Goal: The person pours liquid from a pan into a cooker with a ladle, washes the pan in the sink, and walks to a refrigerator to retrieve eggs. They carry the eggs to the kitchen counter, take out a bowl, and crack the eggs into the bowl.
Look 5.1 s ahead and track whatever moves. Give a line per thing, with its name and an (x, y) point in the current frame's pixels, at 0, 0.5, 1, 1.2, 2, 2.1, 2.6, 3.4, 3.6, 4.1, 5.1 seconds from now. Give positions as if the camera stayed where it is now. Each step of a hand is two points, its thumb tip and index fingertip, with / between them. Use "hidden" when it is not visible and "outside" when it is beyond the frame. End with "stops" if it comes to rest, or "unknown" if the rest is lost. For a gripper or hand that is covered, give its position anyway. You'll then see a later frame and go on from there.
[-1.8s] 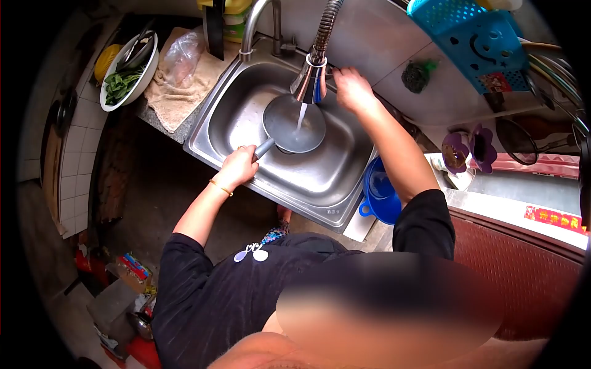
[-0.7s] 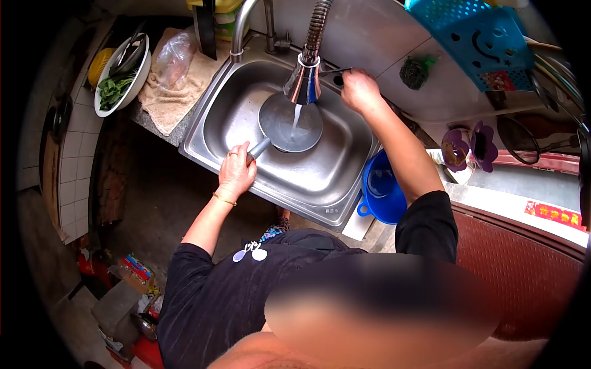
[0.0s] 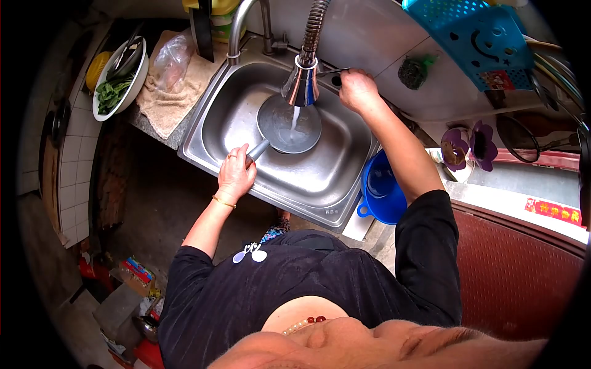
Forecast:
metal faucet lever: (332, 71) (330, 72) (341, 63) (341, 63) hidden hidden hidden hidden hidden hidden hidden
left hand: (252, 165)/(245, 144) (251, 165)/(245, 144) (249, 162)/(243, 142) (255, 160)/(250, 139) (453, 213)/(453, 207) (451, 197)/(449, 194) (460, 153)/(456, 151) (448, 100)/(446, 102) (448, 74)/(446, 75) (477, 62)/(475, 62) (509, 87)/(509, 87)
right hand: (346, 88)/(346, 81) (345, 87)/(346, 81) (357, 126)/(355, 114) (414, 234)/(409, 217) (447, 253)/(444, 248) (450, 246)/(448, 242) (461, 228)/(458, 227) (494, 152)/(492, 151) (486, 145)/(484, 145) (492, 129)/(491, 129) (510, 126)/(509, 126)

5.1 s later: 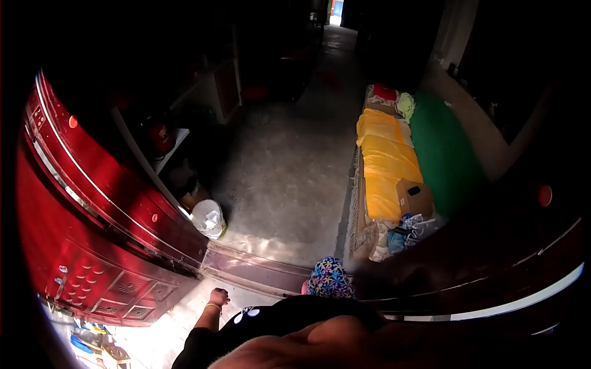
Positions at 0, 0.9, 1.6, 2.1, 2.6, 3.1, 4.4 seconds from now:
red towel: (384, 93) (384, 93) (384, 93) (384, 93) (384, 92) (366, 69) (361, 32)
left hand: (225, 290)/(228, 293) (269, 174)/(267, 178) (271, 124)/(268, 124) (300, 97)/(298, 98) (311, 83)/(310, 84) (347, 52)/(347, 52) (358, 28)/(364, 30)
right hand: (355, 305)/(351, 305) (360, 180)/(358, 182) (356, 120)/(356, 122) (368, 97)/(369, 98) (373, 86)/(374, 87) (368, 58)/(368, 58) (373, 21)/(369, 20)

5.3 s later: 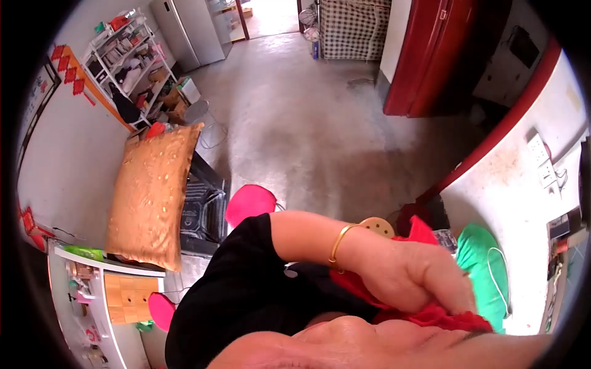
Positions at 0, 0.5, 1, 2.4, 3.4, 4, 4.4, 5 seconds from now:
red towel: (416, 291) (383, 267) (382, 234) hidden hidden hidden hidden hidden
left hand: (431, 317)/(458, 337) (335, 331)/(336, 331) (356, 212)/(369, 202) (245, 167)/(245, 169) (219, 107)/(220, 109) (203, 73)/(204, 75) (196, 71)/(197, 72) (179, 61)/(180, 61)
right hand: (418, 321)/(365, 316) (392, 336)/(343, 337) (431, 247)/(430, 231) (341, 147)/(339, 149) (268, 63)/(267, 66) (255, 52)/(256, 54) (226, 41)/(226, 42) (197, 38)/(197, 39)

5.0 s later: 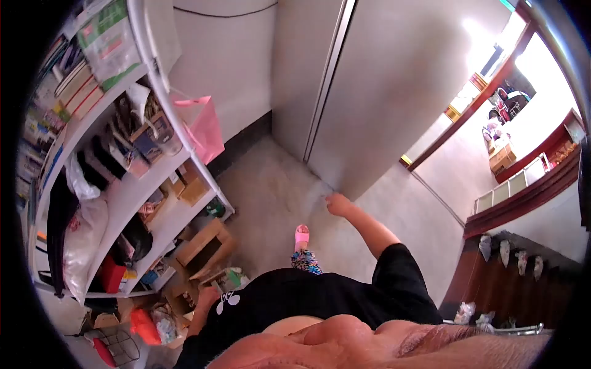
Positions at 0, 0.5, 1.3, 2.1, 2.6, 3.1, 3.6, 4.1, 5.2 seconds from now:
silver refrigerator door: (399, 88) (401, 55) (402, 65) (438, 153) (439, 196) (437, 215) (406, 225) stops
left hand: (217, 290)/(219, 293) (240, 222)/(242, 226) (228, 228)/(229, 231) (219, 247)/(219, 251) (270, 196)/(270, 201) (318, 174)/(317, 175) (331, 153)/(335, 148) (330, 153)/(334, 147) (326, 155)/(328, 155)
right hand: (329, 206)/(326, 201) (329, 88)/(328, 85) (319, 98)/(324, 97) (375, 223)/(376, 217) (463, 231)/(460, 232) (460, 235)/(458, 236) (349, 236)/(343, 239) (342, 163)/(349, 160) (340, 170)/(342, 167)

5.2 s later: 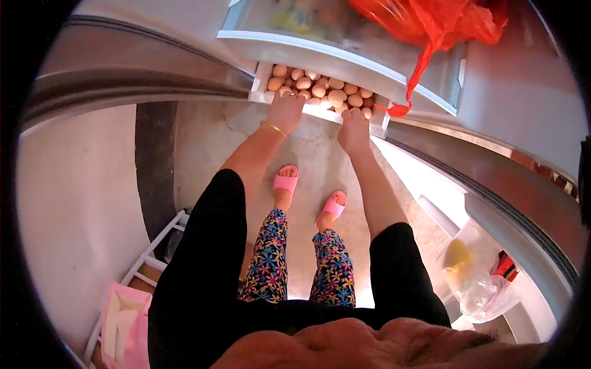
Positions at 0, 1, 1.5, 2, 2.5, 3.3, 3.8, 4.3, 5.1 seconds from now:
handful of eggs: hidden hidden hidden (320, 98) (333, 101) (343, 109) (338, 107) (341, 110) (362, 163)
left hand: (296, 107)/(299, 104) (292, 122)/(294, 118) (290, 124)/(293, 118) (290, 123)/(293, 118) (290, 107)/(293, 93) (294, 72)/(291, 64) (317, 108)/(305, 92) (328, 125)/(320, 103) (312, 118)/(315, 117)
right hand: (343, 126)/(345, 116) (312, 108)/(320, 91) (310, 109)/(320, 99) (313, 110)/(322, 104) (333, 90)/(330, 93) (365, 103)/(344, 100) (367, 103)/(343, 92) (366, 110)/(349, 97) (387, 157)/(370, 153)

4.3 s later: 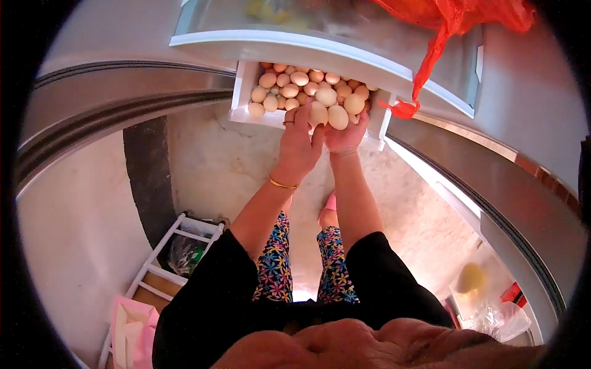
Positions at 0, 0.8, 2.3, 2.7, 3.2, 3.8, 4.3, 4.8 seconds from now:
silver refrigerator door: (485, 244) (485, 244) (485, 244) (485, 244) (562, 209) (578, 220) hidden hidden
white refrigerator egg drawer: (311, 101) (314, 103) (325, 102) (325, 102) (325, 102) (325, 102) hidden hidden
handful of eggs: (334, 108) (362, 169) (386, 359) outside outside outside outside outside
left hand: (320, 127)/(309, 103) (304, 116)/(307, 115) (368, 306)/(384, 292) outside/(484, 368) (478, 322)/(494, 310) (398, 345)/(427, 338) outside unknown
right hand: (364, 106)/(343, 92) (390, 160)/(370, 158) (422, 340)/(400, 354) outside outside outside outside outside

